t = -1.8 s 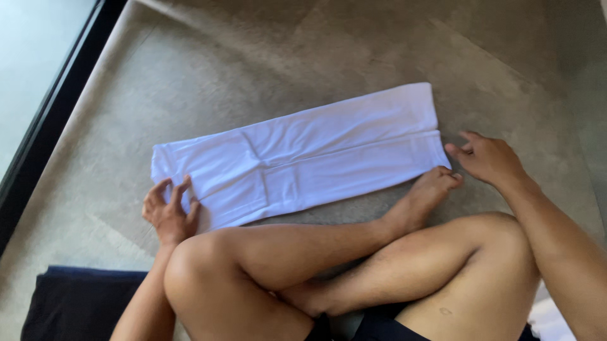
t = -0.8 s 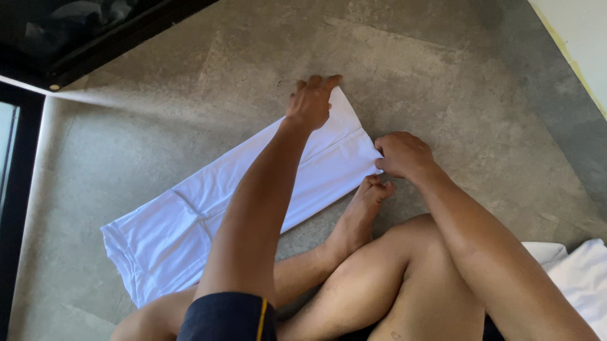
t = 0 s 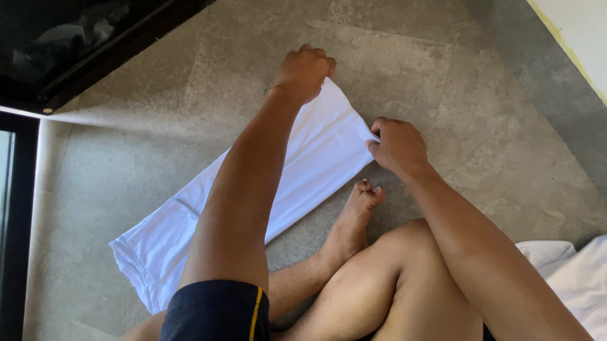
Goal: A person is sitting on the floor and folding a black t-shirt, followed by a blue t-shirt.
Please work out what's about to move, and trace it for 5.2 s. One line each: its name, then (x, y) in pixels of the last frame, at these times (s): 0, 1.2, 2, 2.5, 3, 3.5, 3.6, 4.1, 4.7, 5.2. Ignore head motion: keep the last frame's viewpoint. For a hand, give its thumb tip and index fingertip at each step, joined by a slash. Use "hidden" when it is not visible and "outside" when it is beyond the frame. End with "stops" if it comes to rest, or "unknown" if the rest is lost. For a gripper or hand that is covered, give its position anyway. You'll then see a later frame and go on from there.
white t-shirt: (270, 189) (233, 201) (231, 205) (232, 206) (239, 205) (273, 189) (276, 187) (291, 182) (272, 185) (275, 182)
left hand: (313, 80)/(329, 77) (158, 181)/(166, 186) (123, 233)/(127, 232) (119, 235)/(124, 228) (182, 142)/(189, 134) (285, 99)/(284, 95) (291, 95)/(291, 91) (322, 75)/(324, 71) (337, 113)/(349, 107) (348, 108)/(355, 87)
right hand: (370, 142)/(375, 135) (227, 259)/(221, 251) (178, 298)/(173, 291) (191, 270)/(186, 263) (296, 185)/(298, 175) (348, 179)/(348, 165) (352, 177)/(351, 165) (382, 153)/(382, 146) (385, 155)/(382, 146) (380, 151)/(383, 148)

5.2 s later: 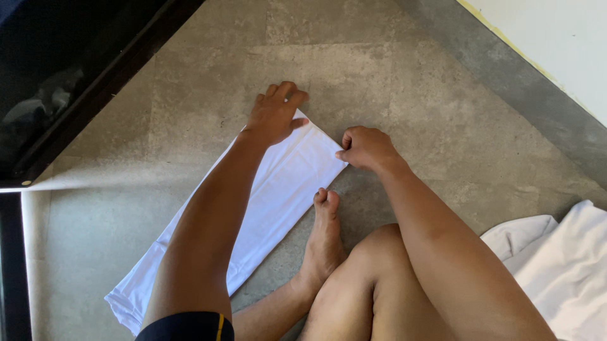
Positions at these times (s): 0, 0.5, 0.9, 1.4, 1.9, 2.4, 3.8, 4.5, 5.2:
white t-shirt: (258, 204) (258, 201) (254, 206) (244, 211) (241, 210) (241, 210) (240, 218) (241, 213) (210, 236)
left hand: (303, 122)/(305, 100) (276, 101)/(277, 97) (267, 101)/(271, 100) (252, 120)/(257, 119) (259, 108)/(260, 109) (263, 109)/(258, 110) (266, 126)/(268, 125) (252, 116)/(257, 112) (199, 145)/(200, 148)
right hand: (341, 158)/(344, 154) (345, 157)/(348, 154) (341, 170)/(337, 163) (330, 188)/(323, 179) (327, 181)/(327, 164) (329, 181)/(330, 164) (326, 182)/(329, 166) (323, 164)/(320, 153) (264, 222)/(256, 222)

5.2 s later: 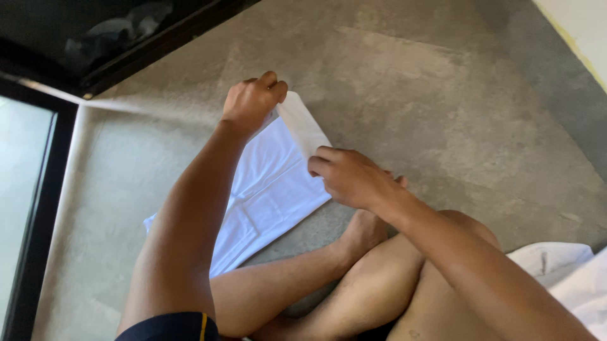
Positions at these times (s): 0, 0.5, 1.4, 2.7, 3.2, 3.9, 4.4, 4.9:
white t-shirt: (261, 185) (223, 205) (216, 214) (216, 222) (216, 222) (216, 222) (216, 222) (209, 224)
left hand: (273, 98)/(276, 100) (181, 163)/(176, 170) (161, 250)/(153, 249) (168, 292)/(159, 275) (190, 264)/(165, 241) (177, 292)/(174, 278) (187, 274)/(184, 279) (159, 295)/(164, 272)
right hand: (324, 180)/(319, 177) (232, 245)/(223, 250) (226, 235)/(220, 226) (277, 223)/(277, 192) (268, 230)/(259, 216) (273, 221)/(262, 212) (276, 212)/(270, 192) (280, 213)/(250, 216)

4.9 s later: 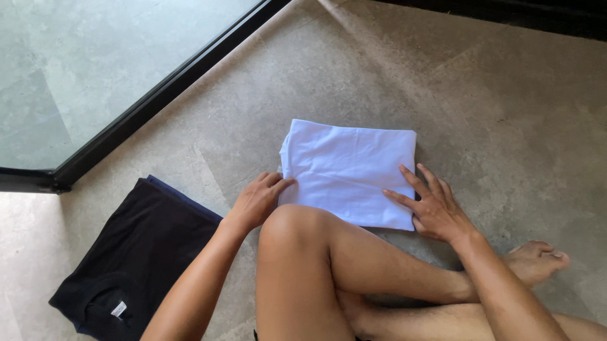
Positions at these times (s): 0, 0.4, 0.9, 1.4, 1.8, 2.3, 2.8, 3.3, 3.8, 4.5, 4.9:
white t-shirt: (349, 174) (349, 172) (356, 142) (272, 147) (148, 241) (143, 268) (132, 280) (130, 274) stops
left hand: (274, 198)/(293, 184) (284, 185)/(290, 185) (286, 148)/(292, 137) (167, 167)/(176, 162) (33, 308)/(54, 303) (114, 328)/(81, 330) (114, 327)/(62, 331) (136, 302)/(77, 292) (142, 283)/(84, 269) (180, 193)/(155, 176) (167, 202)/(129, 185)
right hand: (415, 213)/(388, 194) (411, 204)/(386, 188) (413, 154)/(413, 145) (341, 108)/(356, 133) (191, 158)/(198, 163) (195, 240)/(186, 200) (192, 237)/(172, 207) (167, 257)/(166, 215) (166, 257)/(170, 210) (172, 252)/(184, 204) (178, 245)/(192, 202)

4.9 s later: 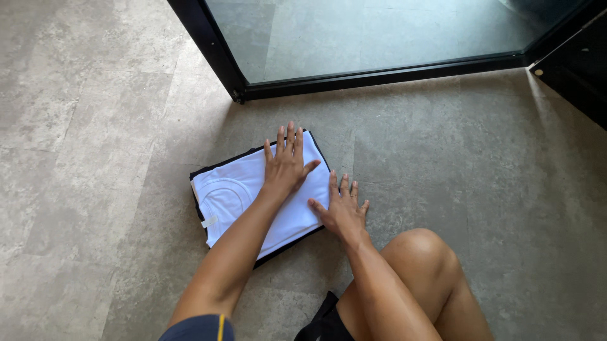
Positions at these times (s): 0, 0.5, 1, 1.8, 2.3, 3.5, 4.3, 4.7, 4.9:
left hand: (319, 161)/(299, 130) (289, 202)/(261, 175) (373, 188)/(377, 175) outside outside outside outside outside outside
right hand: (309, 200)/(333, 174) (313, 209)/(333, 176) (381, 186)/(387, 174) outside outside outside outside outside outside

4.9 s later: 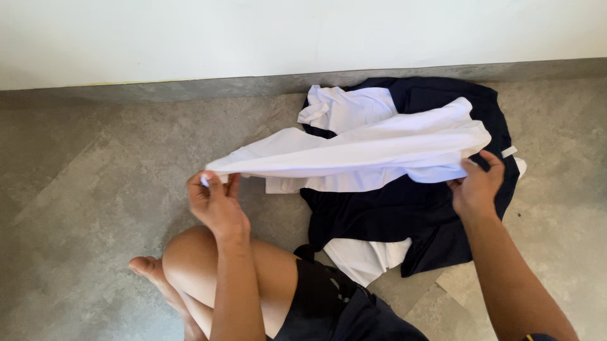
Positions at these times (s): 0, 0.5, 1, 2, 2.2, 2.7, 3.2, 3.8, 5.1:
white t-shirt: (360, 152) (355, 165) (224, 173) outside outside outside outside outside outside
left hand: (210, 174)/(210, 174) (172, 189)/(170, 187) (25, 253)/(9, 255) outside outside outside outside outside outside
right hand: (465, 162)/(482, 153) (551, 131)/(562, 121) (407, 75)/(388, 44) (46, 224)/(51, 234) (19, 244)/(29, 254) outside outside (117, 315)/(73, 310) (92, 319)/outside

